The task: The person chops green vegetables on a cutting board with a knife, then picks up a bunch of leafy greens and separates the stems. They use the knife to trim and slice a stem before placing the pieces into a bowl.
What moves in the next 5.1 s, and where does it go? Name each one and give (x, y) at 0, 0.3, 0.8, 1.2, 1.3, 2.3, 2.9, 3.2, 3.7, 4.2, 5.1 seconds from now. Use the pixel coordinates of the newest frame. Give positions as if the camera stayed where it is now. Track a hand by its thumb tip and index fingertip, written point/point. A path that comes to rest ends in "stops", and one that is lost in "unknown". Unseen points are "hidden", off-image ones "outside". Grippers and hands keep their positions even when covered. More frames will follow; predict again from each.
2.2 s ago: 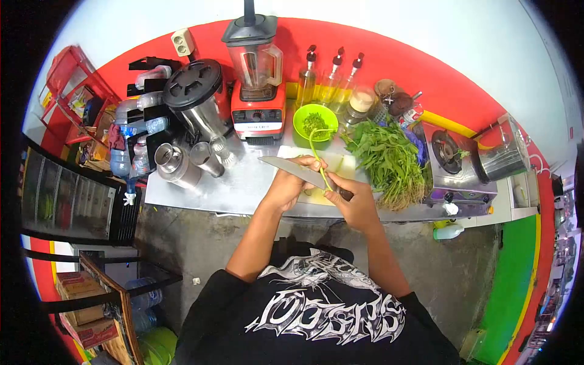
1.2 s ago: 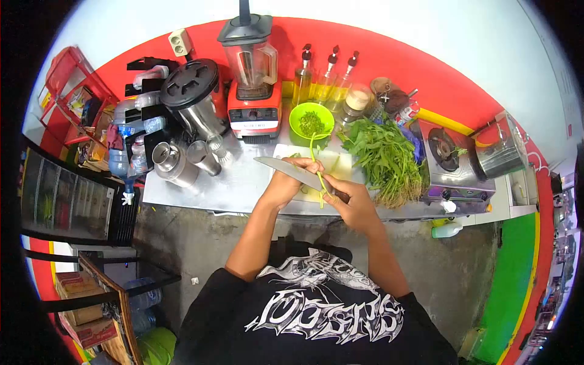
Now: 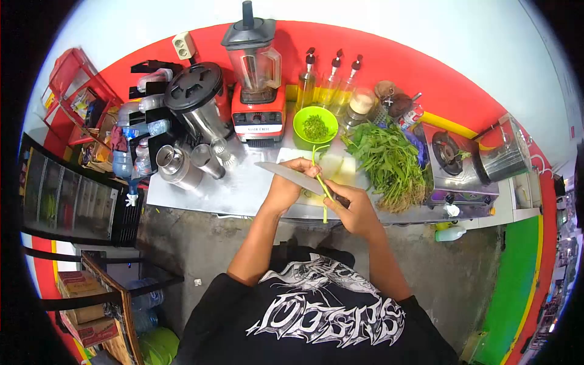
kitchen knife: (304, 181) (304, 181) (308, 178) (310, 171) (313, 171) (343, 175) (355, 184) (374, 196) (391, 212) (355, 177) (319, 172)
long branched green stem: (321, 181) (324, 185) (324, 184) (327, 178) (328, 175) (305, 164) (305, 172) (305, 172) (305, 172) hidden hidden
straight green stem: (339, 168) (339, 168) (339, 168) (339, 168) (339, 168) (339, 168) (339, 168) (339, 168) (348, 171) (350, 159) (325, 130)
left hand: (317, 167)/(318, 167) (321, 168)/(322, 169) (312, 175)/(322, 169) (328, 184)/(325, 193) (331, 185)/(330, 192) (302, 175)/(299, 179) (299, 174)/(293, 165) (330, 177)/(329, 170) (337, 180)/(336, 173) (339, 167)/(344, 169) (321, 146)/(322, 153)
right hand: (327, 200)/(327, 179) (330, 201)/(329, 179) (327, 198)/(334, 167) (330, 192)/(337, 164) (330, 193)/(339, 165) (352, 195)/(363, 177) (361, 204)/(371, 192) (376, 213)/(384, 202) (395, 232)/(403, 221) (364, 199)/(368, 184) (342, 194)/(340, 168)

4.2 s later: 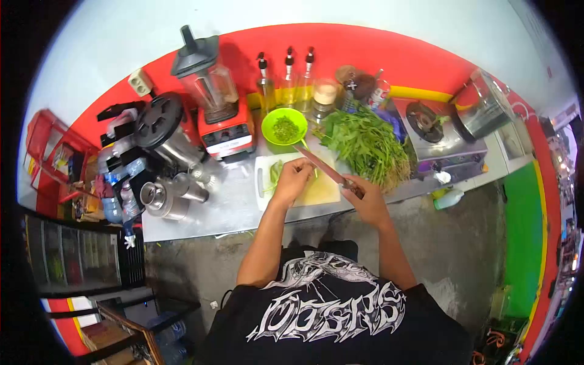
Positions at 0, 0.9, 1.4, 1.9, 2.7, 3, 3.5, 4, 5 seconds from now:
kitchen knife: (329, 171) (289, 176) (293, 175) (293, 176) (298, 185) (302, 188) (304, 182) (300, 182) (299, 183)
straight green stem: (310, 158) (269, 142) (279, 141) (274, 146) (281, 164) (286, 169) (297, 169) (298, 176) (305, 186)
left hand: (312, 165)/(318, 165) (285, 150)/(288, 156) (290, 150)/(294, 156) (288, 150)/(293, 156) (291, 154)/(299, 160) (294, 156)/(302, 163) (293, 152)/(300, 155) (293, 154)/(300, 155) (305, 162)/(313, 166)
right hand: (343, 191)/(344, 174) (317, 192)/(309, 167) (319, 190)/(312, 166) (319, 190)/(313, 167) (325, 199)/(319, 177) (327, 202)/(321, 180) (330, 199)/(326, 176) (324, 199)/(320, 176) (324, 201)/(319, 177)

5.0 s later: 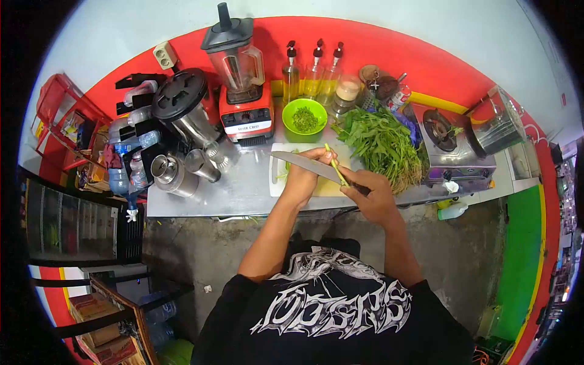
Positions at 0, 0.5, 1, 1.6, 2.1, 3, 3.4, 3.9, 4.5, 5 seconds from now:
kitchen knife: (321, 169) (324, 173) (325, 169) (325, 162) (327, 148) (341, 147) (357, 145) (323, 166) (293, 167) (332, 174)
long branched green stem: hidden hidden hidden hidden hidden hidden hidden (299, 165) (277, 170) (276, 173)
straight green stem: (337, 167) (338, 172) (342, 178) (346, 178) (345, 163) (347, 160) (325, 162) (281, 170) (270, 185) (308, 176)
left hand: (329, 150)/(335, 155) (332, 149)/(336, 149) (333, 152)/(340, 153) (336, 152)/(338, 150) (332, 158)/(339, 157) (340, 168)/(340, 174) (321, 173)/(318, 177) (281, 175)/(281, 180) (276, 178)/(274, 178) (312, 180)/(316, 176)
right hand: (344, 190)/(342, 165) (351, 199)/(346, 168) (352, 197)/(345, 168) (354, 192)/(346, 160) (353, 175)/(351, 148) (357, 174)/(363, 153) (363, 168)/(372, 152) (324, 184)/(327, 177) (294, 184)/(299, 178) (333, 189)/(338, 195)

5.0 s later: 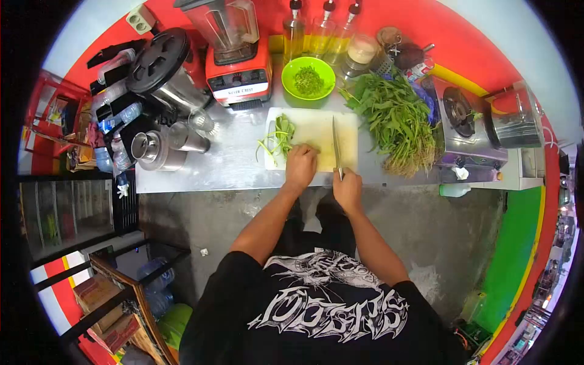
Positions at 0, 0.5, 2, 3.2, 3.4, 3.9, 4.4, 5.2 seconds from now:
kitchen knife: (337, 149) (336, 147) (330, 144) (327, 138) (328, 140) (325, 139) stops
right hand: (337, 167)/(342, 173) (337, 167)/(342, 171) (332, 169)/(335, 169) (327, 164)/(333, 163) (327, 169)/(331, 166) (327, 166)/(331, 163) (327, 165)/(330, 161) (325, 172)/(329, 165)

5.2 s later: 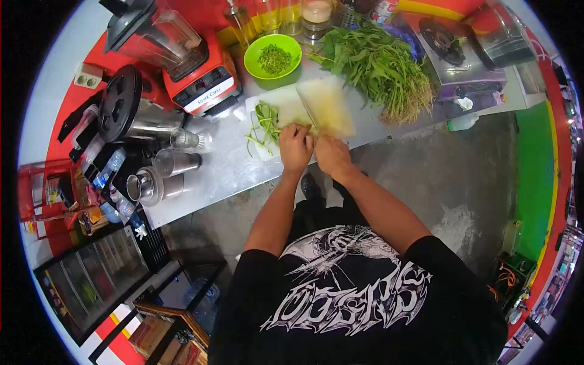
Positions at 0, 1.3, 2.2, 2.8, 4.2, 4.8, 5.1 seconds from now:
kitchen knife: (308, 113) (304, 112) (305, 116) (331, 110) (312, 113) stops
right hand: (323, 144)/(325, 136) (321, 142)/(323, 136) (321, 144)/(323, 140) (335, 134)/(343, 135) (320, 138)/(328, 137) (321, 144)/(328, 140) (321, 143)/(328, 141)

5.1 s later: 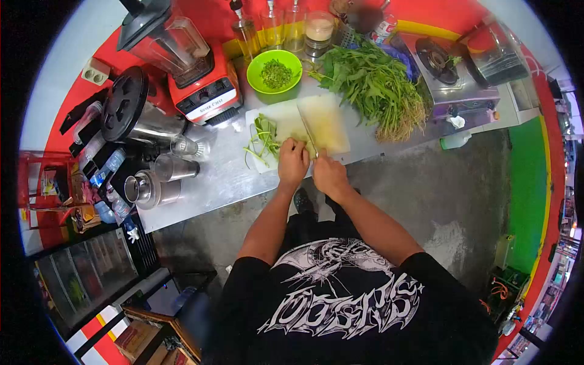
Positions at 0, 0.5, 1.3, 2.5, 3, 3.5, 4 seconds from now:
right hand: (317, 158)/(323, 156) (315, 156)/(322, 151) (319, 155)/(322, 150) (317, 159)/(319, 154) (317, 165)/(317, 158) (327, 153)/(329, 151) (326, 152)/(331, 147)

